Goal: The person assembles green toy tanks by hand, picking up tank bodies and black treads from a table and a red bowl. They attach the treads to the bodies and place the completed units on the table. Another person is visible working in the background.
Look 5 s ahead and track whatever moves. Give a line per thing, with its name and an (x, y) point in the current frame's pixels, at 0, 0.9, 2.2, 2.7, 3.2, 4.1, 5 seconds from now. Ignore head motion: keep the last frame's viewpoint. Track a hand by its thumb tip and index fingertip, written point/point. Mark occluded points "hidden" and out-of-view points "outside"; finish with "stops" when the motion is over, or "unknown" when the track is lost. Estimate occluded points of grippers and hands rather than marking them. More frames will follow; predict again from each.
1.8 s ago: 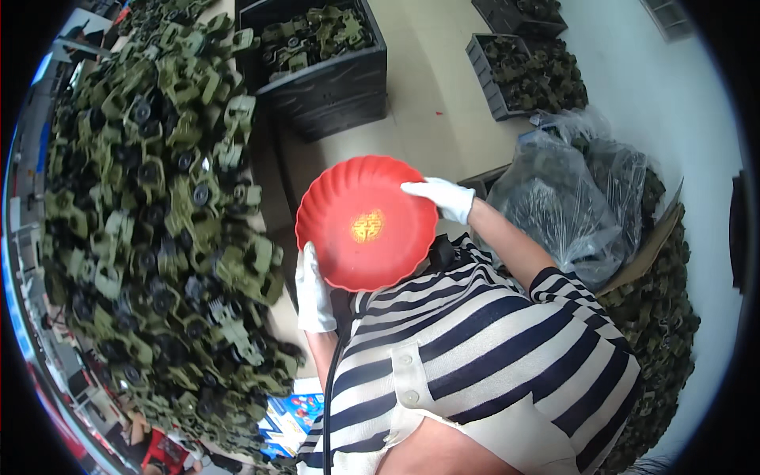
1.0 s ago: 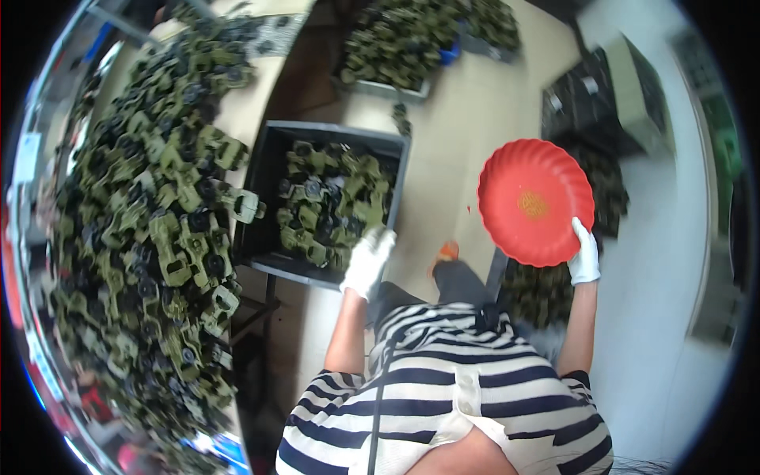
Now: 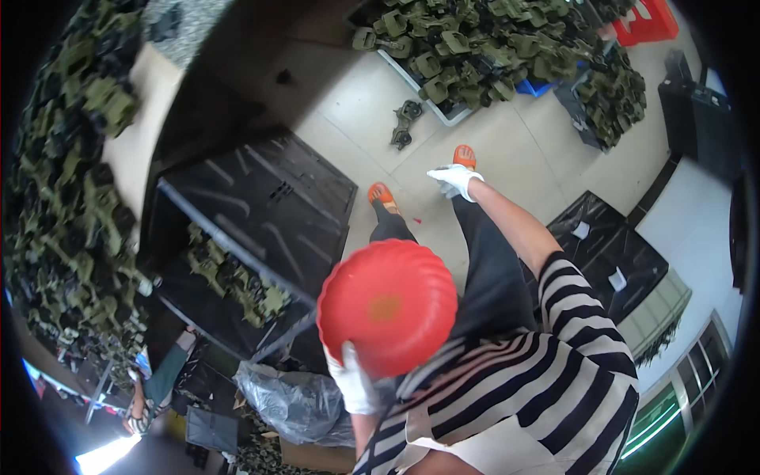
red scalloped bowl: (387, 308) (416, 253) (351, 142) (369, 181) (367, 158) (249, 103) (309, 113)
green toy vehicle: (405, 123) (466, 84) hidden hidden hidden hidden hidden
small black plastic part: (285, 78) (285, 78) (285, 78) (361, 92) (392, 25) hidden hidden
left hand: (350, 344)/(333, 326) (381, 286)/(362, 267) (346, 186)/(325, 188) (377, 225)/(356, 223) (345, 205)/(323, 196) (217, 184)/(200, 167) (258, 180)/(248, 155)
right hand: (427, 172)/(432, 175) (471, 90)/(473, 91) (352, 95)/(351, 90) (375, 105)/(364, 87) (403, 46)/(405, 27) (202, 30)/(187, 18) unknown

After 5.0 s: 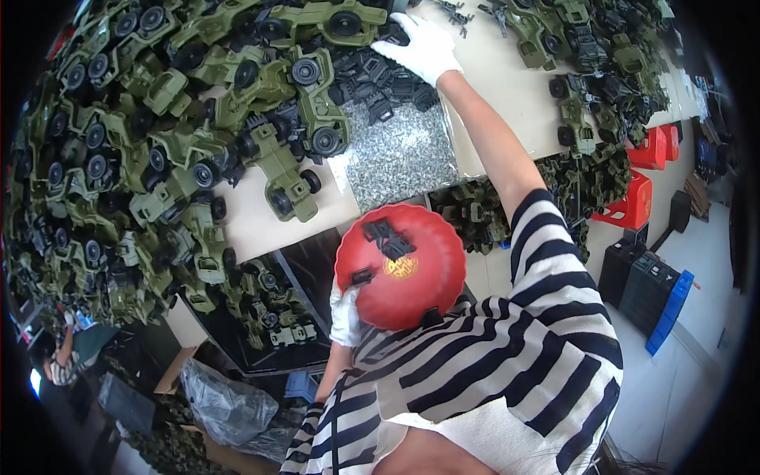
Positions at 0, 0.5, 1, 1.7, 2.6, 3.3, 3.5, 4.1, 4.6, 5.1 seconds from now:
red scalloped bowl: (400, 267) (397, 229) (395, 224) (383, 234) stops
green toy vehicle: (318, 104) (318, 104) (318, 104) (318, 104) (452, 82) (482, 74) stops
green toy vehicle: (321, 24) (321, 24) (321, 24) (321, 24) (321, 24) (321, 24) (321, 24) (408, 85) (437, 65) (437, 65)
green toy vehicle: (280, 172) (280, 172) (280, 172) (280, 172) (280, 172) (280, 172) (280, 172) (280, 172) (250, 186) (254, 188)
bunch of black plastic parts: (382, 78) (374, 143) (370, 182) (366, 226) (374, 217) (373, 231) (371, 231) (368, 233) (359, 242) (368, 232)
left hand: (357, 289)/(349, 265) (369, 249)/(355, 237) (363, 247)/(349, 233) (355, 247)/(339, 235) (345, 244)/(332, 230) (343, 252)/(334, 237) stops
right hand: (378, 50)/(397, 18) (392, 149)/(410, 128) (378, 127)/(383, 105) (386, 203)/(388, 183) (451, 74)/(453, 65) (326, 161)/(338, 114) (288, 115)/(296, 51) (428, 95)/(455, 60) (264, 218)/(263, 195) (318, 159)/(308, 129)

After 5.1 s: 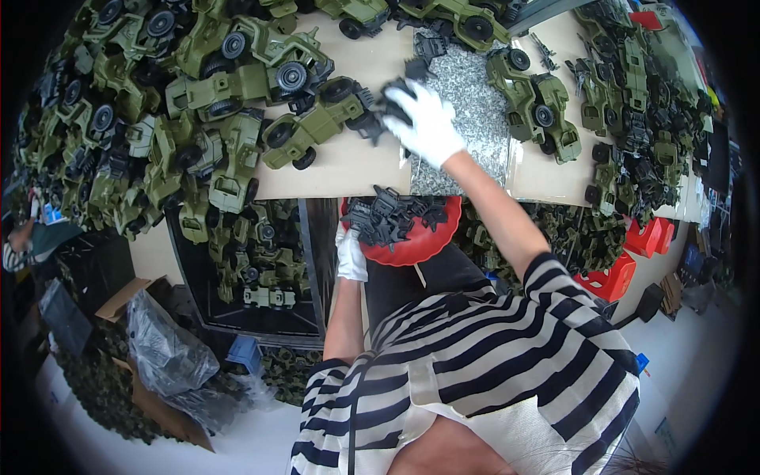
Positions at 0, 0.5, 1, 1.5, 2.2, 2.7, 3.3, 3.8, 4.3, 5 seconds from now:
red scalloped bowl: (400, 220) (396, 216) (388, 212) (388, 220) (391, 224) (385, 226) stops
green toy vehicle: (311, 125) (311, 123) (509, 88) (577, 90) stops
green toy vehicle: (457, 15) (457, 15) (457, 15) (457, 15) hidden hidden (444, 1) (590, 70) hidden hidden
bunch of black plastic parts: (393, 215) (391, 208) (383, 208) (384, 213) (373, 216) (384, 225) (381, 229) (378, 228) (380, 229) (374, 225)
left hand: (357, 225)/(353, 209) (349, 221)/(345, 207) (347, 220)/(340, 205) (347, 225)/(343, 206) (349, 227)/(343, 210) (341, 236)/(338, 218) (341, 237)/(337, 219) (340, 236)/(336, 219) (331, 224)/(340, 214) (341, 231)/(339, 220)
right hand: (389, 124)/(391, 93) (343, 128)/(365, 77) (552, 107)/(556, 95) (333, 123)/(346, 91) (379, 220)/(373, 200) (399, 175)/(398, 153) (450, 19)/outside (573, 75)/(593, 59) (404, 55)/(424, 27) (378, 223)/(376, 193)

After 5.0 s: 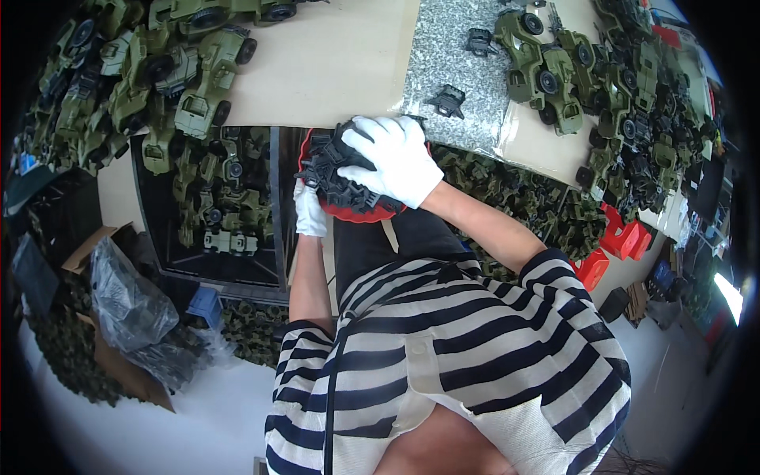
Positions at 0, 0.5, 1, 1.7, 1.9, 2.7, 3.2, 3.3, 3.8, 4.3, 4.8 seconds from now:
red scalloped bowl: (360, 171) (367, 167) (366, 165) (359, 200) (353, 212) (361, 145) (357, 92) (357, 92) (361, 95) stops
bunch of black plastic parts: (350, 169) (365, 164) (362, 164) (359, 192) (355, 200) (358, 146) (350, 94) (348, 96) (358, 97) (359, 95) (359, 101)
left hand: (313, 174)/(312, 163) (318, 183)/(314, 171) (321, 184)/(315, 172) (316, 211)/(312, 196) (308, 223)/(304, 205) (294, 172)/(298, 154) (312, 135)/(302, 117) (316, 138)/(301, 119) (313, 141)/(300, 125) stops
right hand: (355, 161)/(357, 128) (417, 98)/(421, 80) (382, 142)/(393, 105) (370, 177)/(354, 157) (370, 183)/(353, 166) outside (396, 47)/(382, 27) (384, 92)/(349, 39) outside outside outside

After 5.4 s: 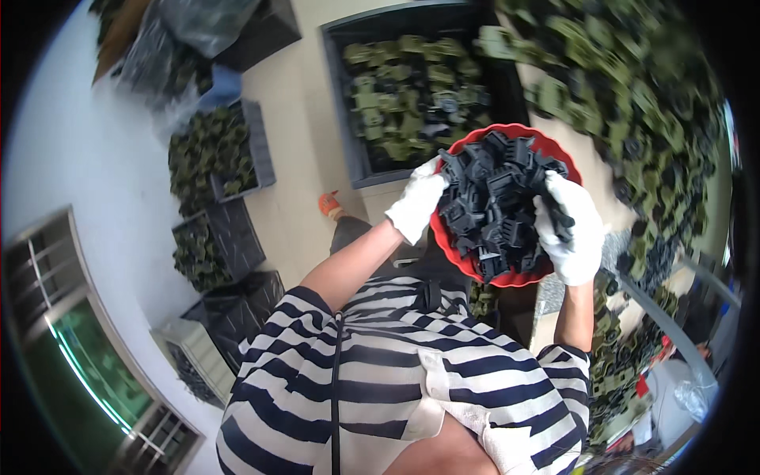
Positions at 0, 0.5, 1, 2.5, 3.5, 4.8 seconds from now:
red scalloped bowl: (505, 204) (284, 118) outside outside stops
bunch of black plastic parts: (499, 204) (308, 128) outside outside outside outside
left hand: (450, 175)/(460, 157) (265, 124)/(277, 118) (233, 6)/(242, 2) outside unknown
right hand: (546, 203)/(550, 179) (279, 90)/(272, 69) outside unknown

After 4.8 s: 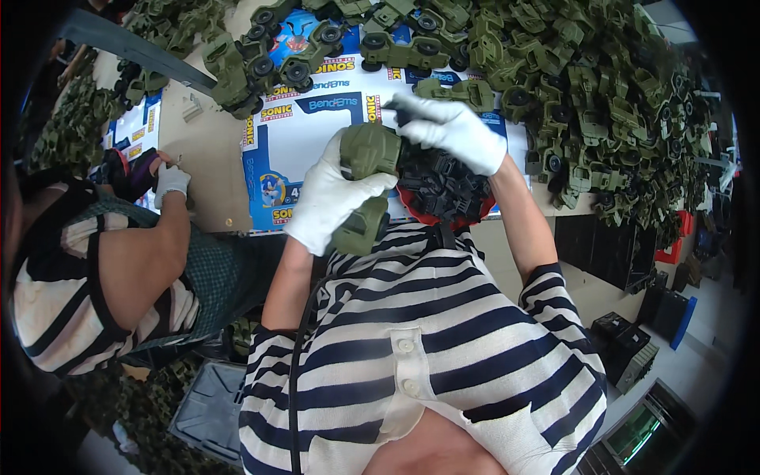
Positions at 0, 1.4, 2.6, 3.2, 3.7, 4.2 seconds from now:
green toy vehicle: (365, 184) (386, 187) (473, 107) (614, 202) (648, 180) (716, 122)
left hand: (391, 180)/(372, 137) (416, 171)/(386, 132) (379, 105)/(356, 80) (376, 154)/(362, 150) (391, 162)/(374, 160) (421, 141)/(399, 141)
right hand: (407, 130)/(398, 100) (411, 114)/(384, 115) (483, 139)/(466, 110) (609, 214)/(603, 198) (646, 196)/(642, 180) unknown

